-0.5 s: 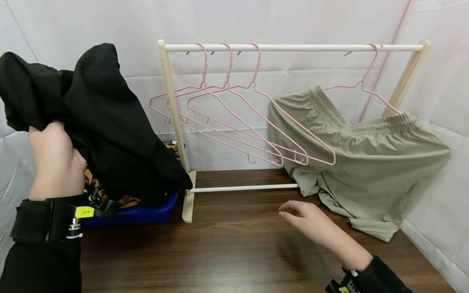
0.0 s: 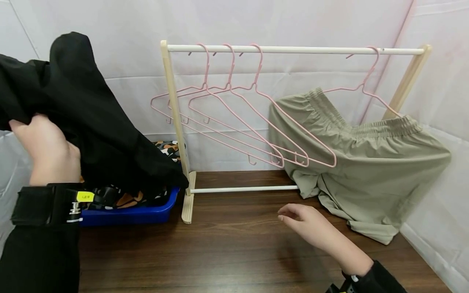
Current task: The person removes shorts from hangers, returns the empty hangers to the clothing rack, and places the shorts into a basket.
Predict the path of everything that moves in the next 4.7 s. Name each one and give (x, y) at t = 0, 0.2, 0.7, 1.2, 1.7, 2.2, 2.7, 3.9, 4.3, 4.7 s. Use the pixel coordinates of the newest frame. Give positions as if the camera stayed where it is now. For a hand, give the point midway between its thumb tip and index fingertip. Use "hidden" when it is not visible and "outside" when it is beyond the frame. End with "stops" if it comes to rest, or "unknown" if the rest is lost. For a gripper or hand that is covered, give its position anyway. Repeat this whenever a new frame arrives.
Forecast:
black shorts: hidden (93, 122) (127, 152) (142, 171) (130, 170) stops
right hand: (277, 213) (276, 213) (276, 213) (276, 213) (278, 209) (292, 205) (319, 190) (389, 134) (406, 128) (400, 140)

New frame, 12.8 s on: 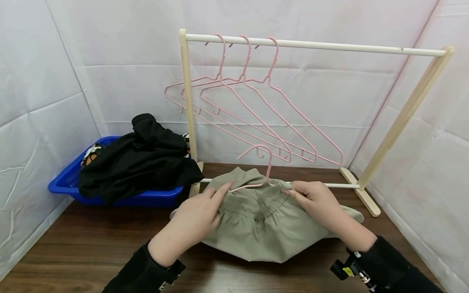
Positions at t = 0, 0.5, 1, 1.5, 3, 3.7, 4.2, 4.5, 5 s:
khaki shorts: (264, 218) (264, 215) (264, 211) (261, 210) (262, 222) (266, 222) (266, 222) (269, 225) (272, 226)
pink wire hanger: (264, 184) (268, 181) (284, 177) (287, 176) (280, 180) (264, 176) (255, 170) (250, 167) (242, 161)
left hand: (228, 195) (230, 194) (213, 184) (203, 183) (205, 185) (186, 171) (173, 166) (167, 164) (161, 162)
right hand: (295, 193) (295, 193) (300, 187) (306, 187) (304, 184) (318, 193) (325, 198) (324, 199) (334, 201)

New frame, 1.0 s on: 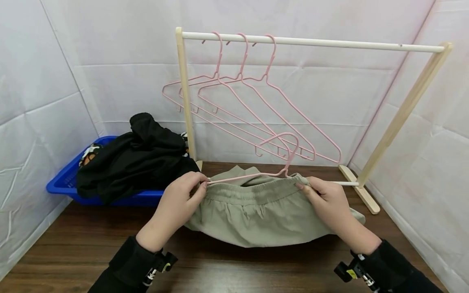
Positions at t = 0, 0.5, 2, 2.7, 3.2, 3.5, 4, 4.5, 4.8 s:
khaki shorts: (262, 210) (260, 209) (260, 221) (264, 221) (265, 221) (268, 223) (270, 224) (270, 225) (270, 228)
pink wire hanger: (282, 176) (285, 174) (279, 178) (263, 174) (253, 169) (248, 166) (240, 159) (237, 145) (241, 150)
left hand: (211, 183) (201, 182) (203, 184) (184, 171) (171, 165) (165, 164) (158, 162) stops
right hand: (298, 185) (304, 185) (302, 182) (316, 191) (323, 196) (323, 197) (333, 199) (327, 196) (330, 189)

